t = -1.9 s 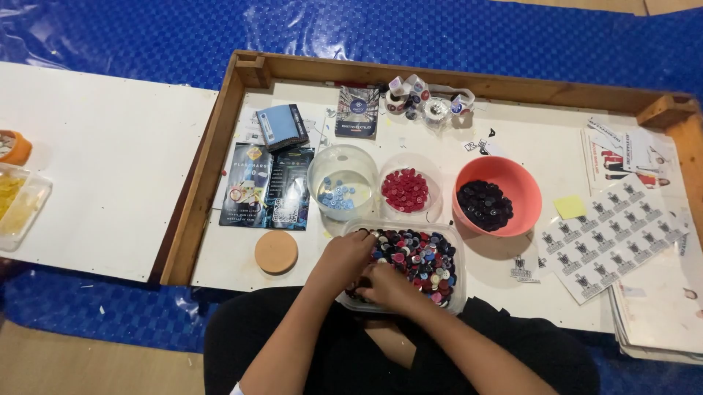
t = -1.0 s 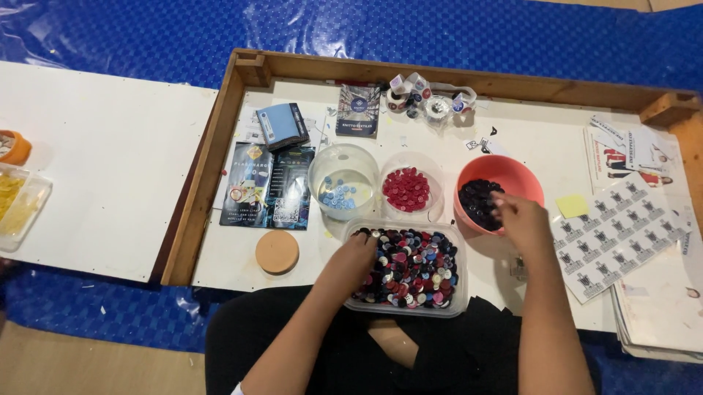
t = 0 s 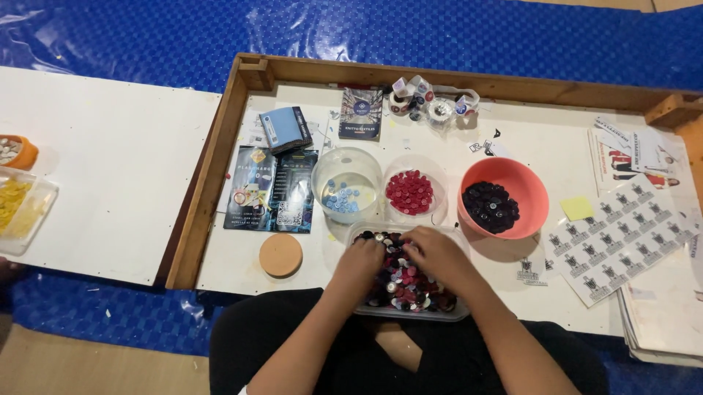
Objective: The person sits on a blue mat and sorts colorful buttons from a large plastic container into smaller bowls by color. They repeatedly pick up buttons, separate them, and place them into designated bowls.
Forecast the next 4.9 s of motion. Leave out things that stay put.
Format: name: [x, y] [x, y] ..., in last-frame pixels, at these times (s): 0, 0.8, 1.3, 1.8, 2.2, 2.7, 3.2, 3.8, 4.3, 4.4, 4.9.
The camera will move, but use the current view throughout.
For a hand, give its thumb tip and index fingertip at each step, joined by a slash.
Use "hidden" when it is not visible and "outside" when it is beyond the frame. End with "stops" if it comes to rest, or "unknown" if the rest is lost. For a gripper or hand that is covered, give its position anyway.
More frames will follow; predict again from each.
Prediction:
black button: hidden [388, 250] [393, 246] [394, 246] [400, 238] [506, 215] hidden hidden hidden hidden hidden
left hand: [374, 256]/[379, 254] [388, 252]/[388, 246] [389, 244]/[392, 236] [395, 248]/[399, 237] [394, 245]/[404, 224] [369, 260]/[377, 242] [410, 292]/[411, 261] [366, 254]/[367, 247] [389, 274]/[401, 258] [398, 281]/[410, 257] [358, 249]/[360, 253]
right hand: [408, 248]/[402, 240] [394, 255]/[391, 246] [400, 252]/[397, 247] [397, 251]/[393, 246] [400, 239]/[396, 234] [506, 215]/[507, 219] [426, 232]/[423, 225] [405, 276]/[400, 268] [411, 251]/[403, 245] [413, 251]/[403, 243] [410, 251]/[400, 249]

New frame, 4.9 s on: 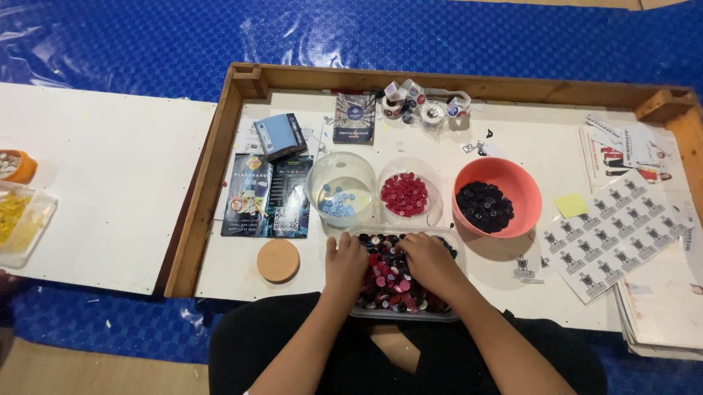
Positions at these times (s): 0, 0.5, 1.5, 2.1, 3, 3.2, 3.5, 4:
black button: hidden hidden hidden [387, 240] [485, 195] hidden hidden hidden
left hand: [357, 253]/[360, 256] [357, 252]/[362, 256] [352, 253]/[360, 261] [383, 249]/[377, 247] [357, 247]/[363, 254] [360, 249]/[365, 252] [364, 245]/[365, 250] [365, 251]/[370, 240]
right hand: [409, 253]/[399, 251] [406, 253]/[397, 249] [483, 206]/[482, 202] [394, 245]/[391, 240] [484, 201]/[482, 197] [514, 192]/[508, 187] [523, 189]/[515, 183] [493, 198]/[488, 192]

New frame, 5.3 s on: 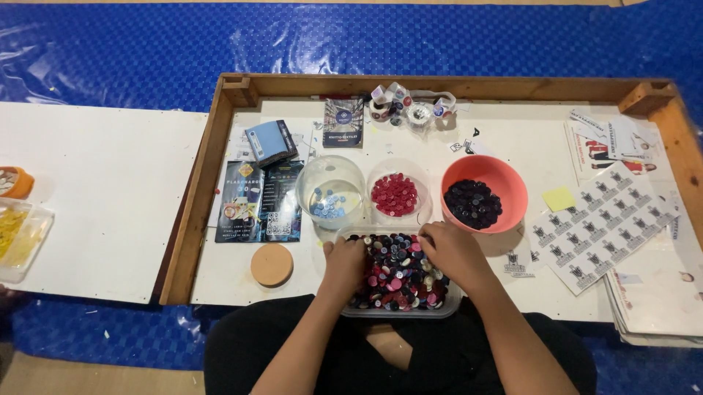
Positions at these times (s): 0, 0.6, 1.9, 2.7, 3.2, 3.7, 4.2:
black button: hidden [374, 247] [387, 243] [387, 241] [484, 204] hidden hidden
left hand: [361, 256]/[361, 253] [377, 249]/[376, 240] [387, 241]/[385, 235] [384, 245]/[383, 224] [407, 284]/[408, 261] [369, 276]/[371, 270] [384, 262]/[390, 256]
right hand: [421, 242]/[420, 240] [379, 253]/[376, 245] [390, 245]/[388, 240] [390, 242]/[389, 235] [486, 210]/[485, 202] [414, 272]/[421, 269] [411, 255]/[410, 251]

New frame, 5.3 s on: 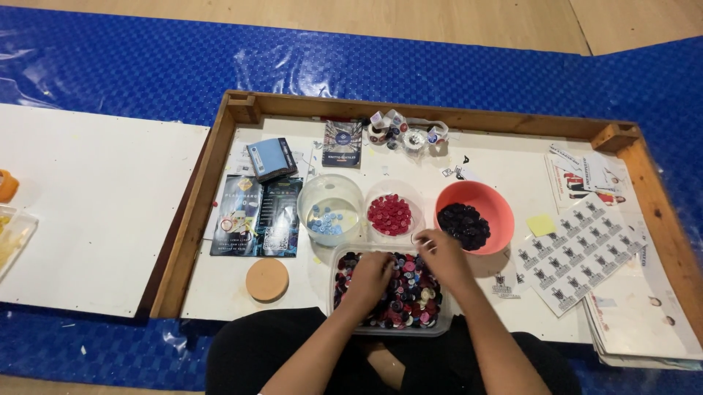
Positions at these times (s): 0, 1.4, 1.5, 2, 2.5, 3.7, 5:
black button: hidden [395, 256] [396, 256] [455, 222] hidden hidden hidden
black button: hidden hidden hidden hidden [398, 254] [454, 226] hidden
left hand: [393, 265]/[393, 263] [396, 262]/[391, 251] [395, 259]/[391, 251] [400, 277]/[407, 272] [397, 258]/[399, 255] [396, 276]/[402, 269] [402, 274]/[396, 269]
right hand: [420, 252]/[414, 242] [403, 266]/[399, 253] [405, 262]/[399, 256] [455, 228]/[453, 222] [402, 254]/[397, 245] [453, 232]/[452, 229] [434, 233]/[433, 229]

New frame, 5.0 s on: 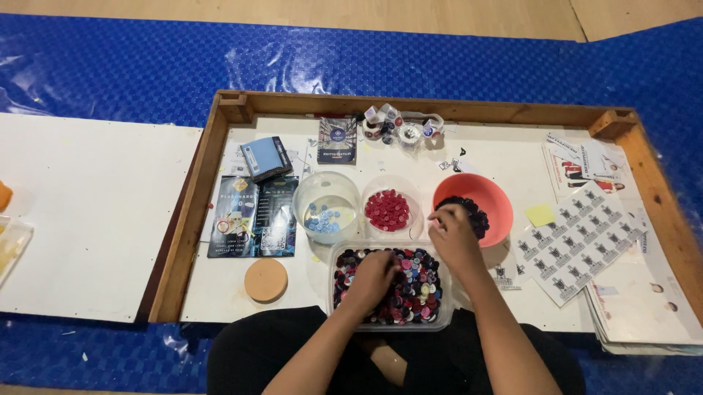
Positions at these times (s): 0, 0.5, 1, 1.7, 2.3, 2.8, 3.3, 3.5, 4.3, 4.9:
black button: hidden [393, 249] [457, 215] hidden hidden hidden hidden hidden hidden hidden
left hand: [400, 270]/[394, 265] [387, 251]/[388, 250] [379, 253]/[386, 246] [384, 256]/[386, 244] [397, 274]/[398, 270] [393, 260]/[391, 249] [388, 270]/[390, 267] [389, 267]/[386, 264] [380, 252]/[378, 251] [384, 257]/[384, 254]
right hand: [430, 228]/[429, 223] [405, 251]/[399, 242] [456, 221]/[452, 215] [391, 255]/[391, 250] [436, 230]/[434, 223] [415, 245]/[411, 236] [427, 240]/[424, 233] [400, 266]/[400, 258] [391, 277]/[392, 276] [468, 219]/[465, 211]

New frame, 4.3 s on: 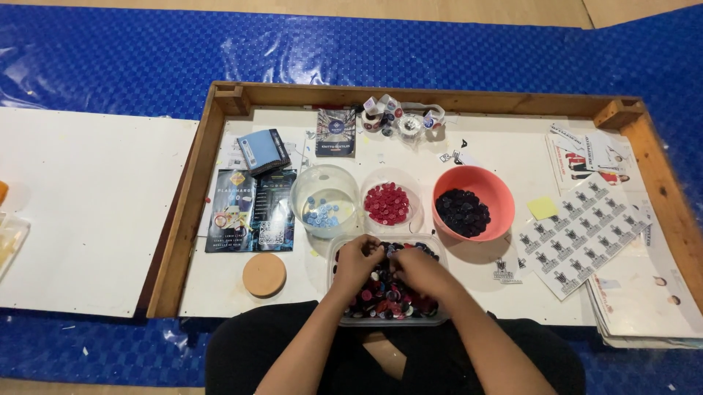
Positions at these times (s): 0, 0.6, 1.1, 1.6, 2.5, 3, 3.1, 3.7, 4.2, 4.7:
black button: hidden hidden [392, 245] [390, 246] [415, 227] [451, 221] [451, 222] hidden hidden hidden
left hand: [382, 247]/[380, 245] [386, 251]/[386, 248] [389, 248]/[387, 243] [386, 247]/[389, 245] [387, 248]/[387, 239] [392, 257]/[391, 247] [392, 257]/[393, 247] [396, 263]/[395, 254] [383, 286]/[388, 274] [369, 288]/[375, 276]
right hand: [393, 272]/[395, 270] [471, 213]/[469, 204] [402, 252]/[397, 234] [397, 246]/[393, 239] [419, 240]/[411, 233] [453, 224]/[452, 219] [454, 224]/[453, 219] [433, 197]/[431, 194] [415, 271]/[418, 266] [410, 289]/[414, 283]

